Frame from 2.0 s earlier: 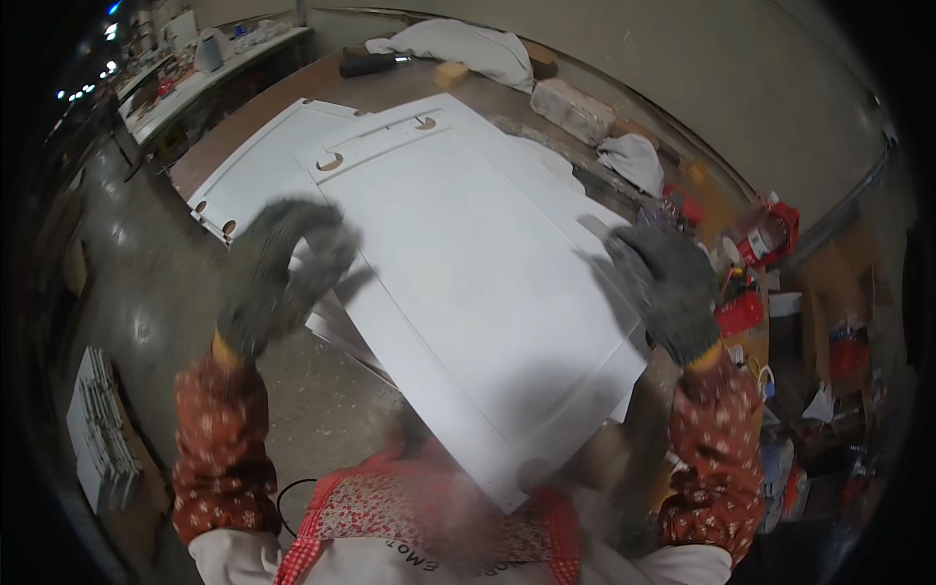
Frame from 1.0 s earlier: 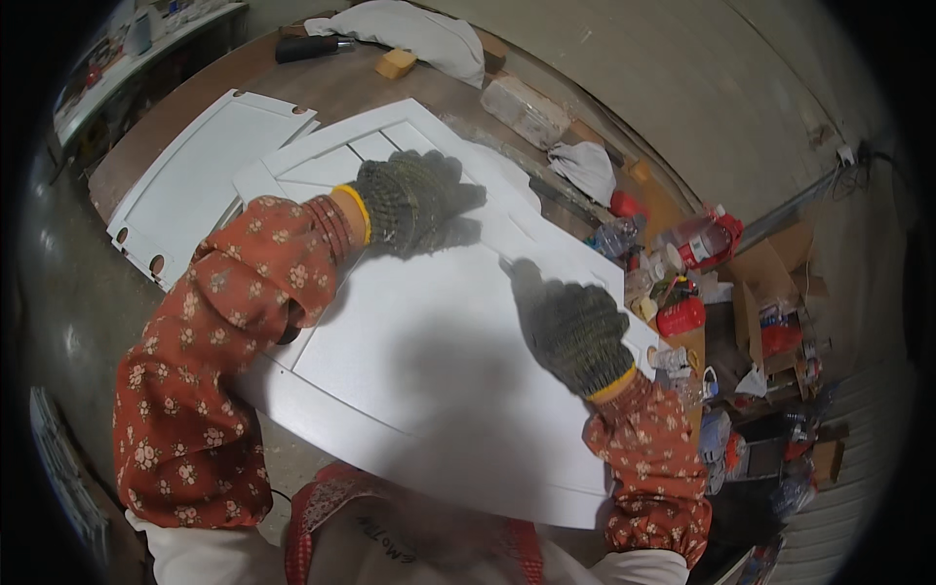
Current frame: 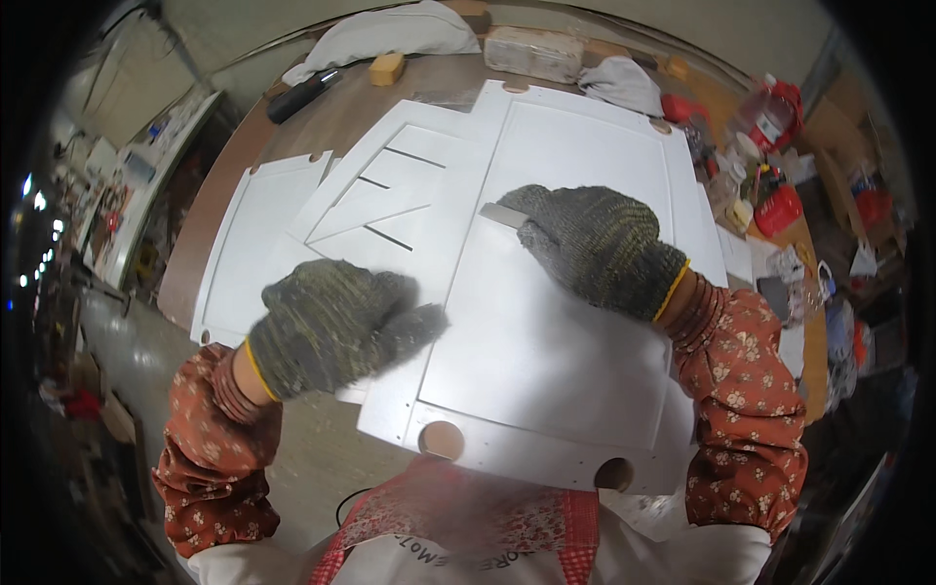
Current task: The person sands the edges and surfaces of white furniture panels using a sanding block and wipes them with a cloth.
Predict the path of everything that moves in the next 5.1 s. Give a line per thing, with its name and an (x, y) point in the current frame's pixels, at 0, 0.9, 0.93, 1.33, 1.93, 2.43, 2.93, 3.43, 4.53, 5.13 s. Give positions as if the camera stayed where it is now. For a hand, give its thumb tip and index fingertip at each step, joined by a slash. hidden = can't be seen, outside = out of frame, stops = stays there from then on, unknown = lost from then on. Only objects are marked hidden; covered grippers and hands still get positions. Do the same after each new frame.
small folded piece of sandpaper: (502, 215) (522, 196) (519, 199) (492, 234) (492, 232) (490, 254) (486, 247) (482, 234) (488, 236) (470, 254)
left hand: (404, 329)/(407, 302) (467, 221)/(503, 180) (468, 218)/(502, 181) (490, 172)/(500, 143) (483, 165)/(504, 136) (484, 166)/(508, 138) (482, 166)/(506, 137) (477, 166)/(501, 139) (481, 167)/(503, 139) (471, 167)/(494, 140)
right hand: (528, 231)/(519, 215) (536, 227)/(543, 184) (530, 227)/(536, 185) (515, 238)/(518, 223) (510, 241)/(511, 226) (501, 259)/(503, 235) (495, 252)/(503, 238) (499, 246)/(513, 239) (497, 242)/(505, 235) (486, 260)/(496, 248)

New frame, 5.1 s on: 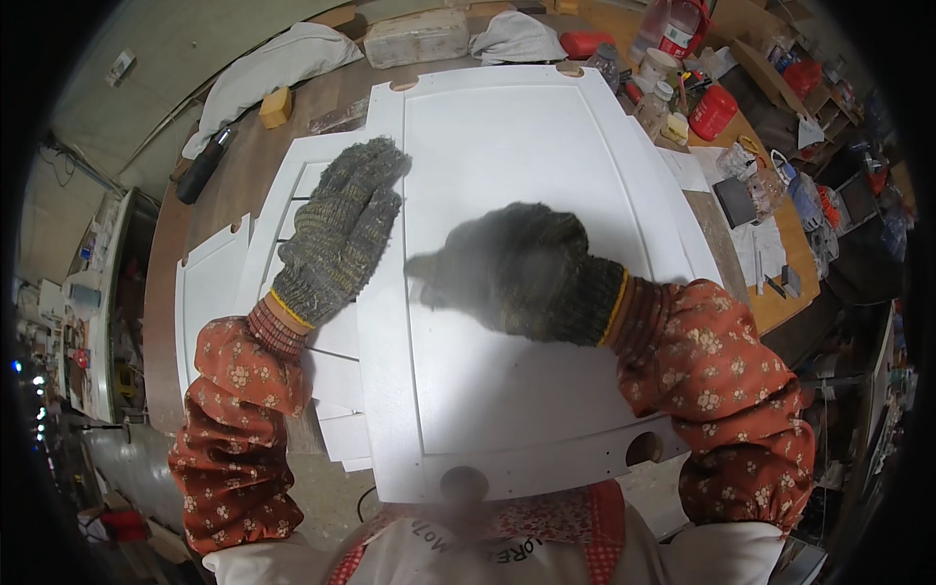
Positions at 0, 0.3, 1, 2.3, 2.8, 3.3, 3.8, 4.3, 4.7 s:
white door panel with round hinge holes: (515, 266) (515, 266) (515, 266) (498, 282) (648, 250) (353, 199) (483, 287) (499, 283) (533, 305)
small folded piece of sandpaper: (417, 290) (421, 254) (425, 273) hidden hidden hidden hidden hidden hidden
left hand: (387, 199)/(401, 161) (386, 198)/(404, 160) (388, 197)/(405, 160) (381, 448)/(355, 431) (602, 535)/(642, 498) (85, 449)/(71, 379) (333, 459)/(303, 440) (366, 446)/(276, 430) (406, 424)/(300, 390)
right hand: (435, 290)/(441, 273) (430, 268)/(423, 249) (454, 285)/(449, 272) (646, 255)/(635, 223) (687, 211)/(694, 155) (719, 110)/(715, 89) (741, 119)/(741, 117) (757, 88)/(752, 90) (649, 160)/(604, 143)

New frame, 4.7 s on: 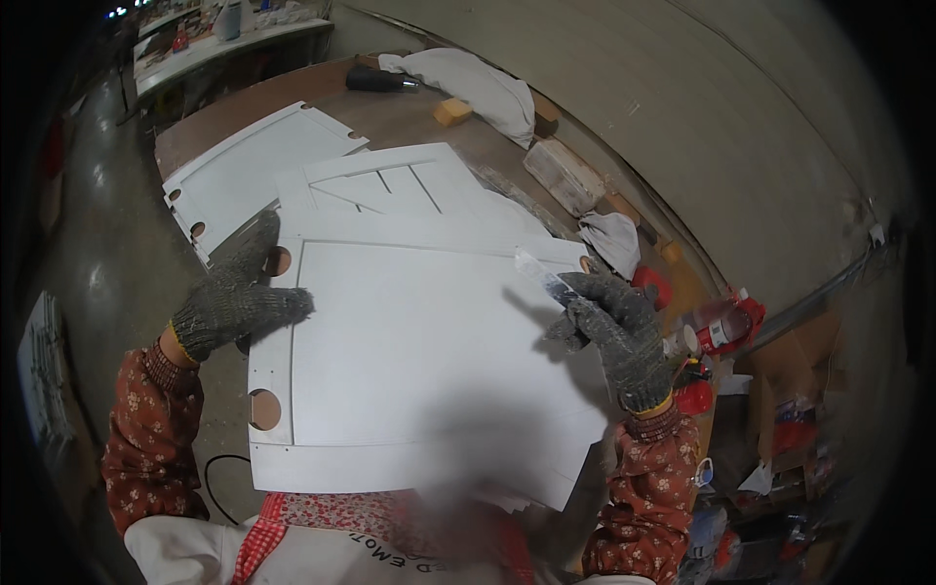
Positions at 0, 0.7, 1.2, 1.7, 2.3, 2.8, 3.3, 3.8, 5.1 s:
white door panel with round hinge holes: (431, 348) (425, 340) (413, 334) stops
narrow metal putty blade: (541, 275) (448, 257) (439, 254) (438, 254) (438, 251) (451, 258) (448, 249) stops
left hand: (293, 302)/(280, 215) (311, 310)/(282, 216) (316, 298)/(281, 220) (313, 310)/(278, 220) stops
right hand: (580, 304)/(565, 281) (492, 298)/(466, 251) (472, 277)/(478, 267) (480, 283)/(456, 243) (481, 277)/(462, 244) (495, 276)/(476, 252) (482, 270)/(476, 252) (478, 257)/(485, 254) (478, 274)/(479, 265)

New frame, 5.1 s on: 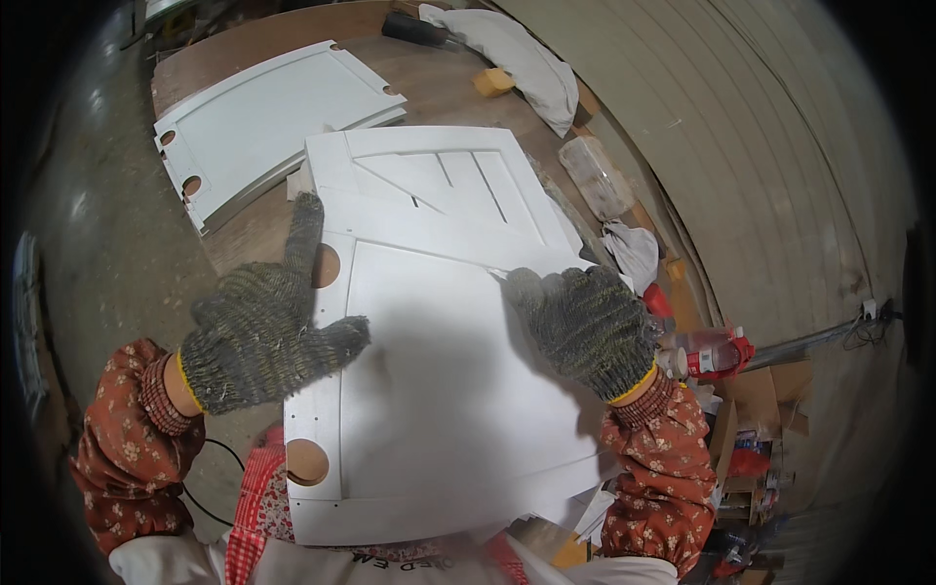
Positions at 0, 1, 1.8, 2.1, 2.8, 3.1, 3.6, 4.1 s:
white door panel with round hinge holes: (462, 374) (461, 370) (466, 372) (491, 373) (462, 350) (493, 331) (455, 277) (438, 286)
narrow metal putty blade: (499, 275) (498, 273) (530, 281) (317, 216) (673, 343) (652, 329) (650, 377) (687, 499)
left hand: (345, 333)/(300, 207) (351, 327)/(299, 203) (350, 325)/(296, 203) (345, 318)/(314, 196) (285, 265)/(272, 174) (305, 262)/(296, 125) (344, 120)/(356, 114) (377, 142)/(398, 114)
right hand: (534, 308)/(536, 298) (539, 317)/(536, 286) (550, 330)/(548, 293) (368, 265)/(368, 213) (658, 358)/(663, 348) (639, 346)/(644, 332) (624, 399)/(644, 383) (678, 493)/(683, 495)

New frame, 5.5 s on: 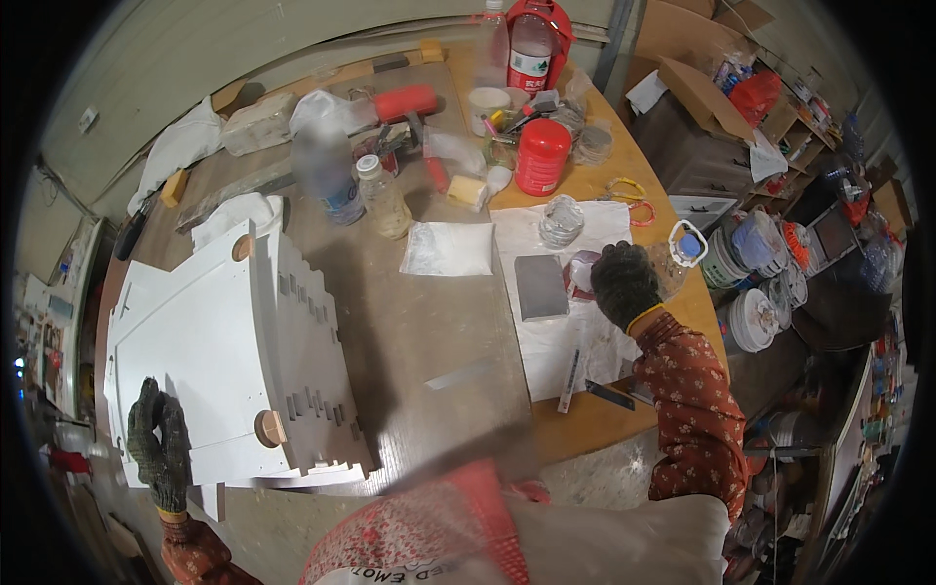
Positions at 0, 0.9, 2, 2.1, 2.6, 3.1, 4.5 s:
white door panel with round hinge holes: (190, 366) (220, 368) (226, 378) stops
left hand: (166, 415)/(151, 385) (187, 430)/(156, 393) (167, 474)/(144, 452) (170, 475)/(143, 451) (175, 484)/(150, 452) (185, 489)/(153, 456) (184, 492)/(155, 458)
right hand: (604, 272)/(607, 272) (597, 227)/(573, 202) (165, 310)/(154, 294) (165, 311)/(153, 296) (163, 312)/(153, 303) (174, 310)/(153, 305) (162, 306)/(150, 298)

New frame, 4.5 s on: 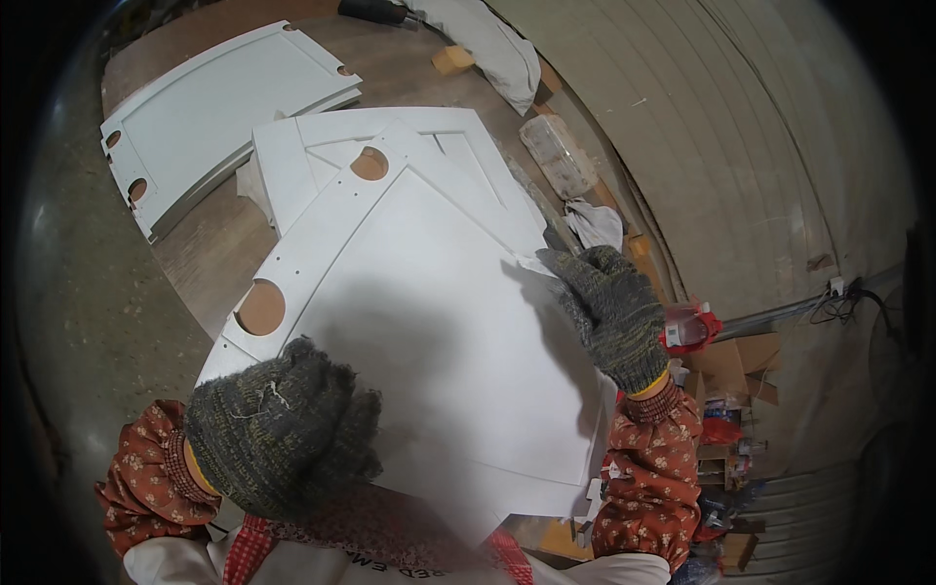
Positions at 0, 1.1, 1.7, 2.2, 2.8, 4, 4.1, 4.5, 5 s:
narrow metal putty blade: (532, 263) (521, 259) (534, 254) (634, 332) (697, 388) (630, 438) (630, 438) (630, 438) hidden
clear plastic bottle with blue cap and white handle: hidden hidden hidden hidden (667, 484) (617, 482) (624, 480) (624, 462) (648, 469)
left hand: (343, 463)/(360, 402) (364, 460)/(361, 408) (362, 469)/(373, 412) (350, 448)/(368, 400) (304, 427)/(319, 376) (247, 377)/(248, 323) (249, 370)/(251, 317) (248, 361)/(254, 309) (261, 396)/(268, 343)
right hand: (559, 289)/(548, 253) (554, 288)/(548, 260) (554, 292)/(552, 272) (547, 288)/(550, 285) (687, 408)/(698, 394) (644, 469)/(651, 464) (653, 470)/(658, 466) (651, 453)/(654, 451) (615, 452)/(622, 443)

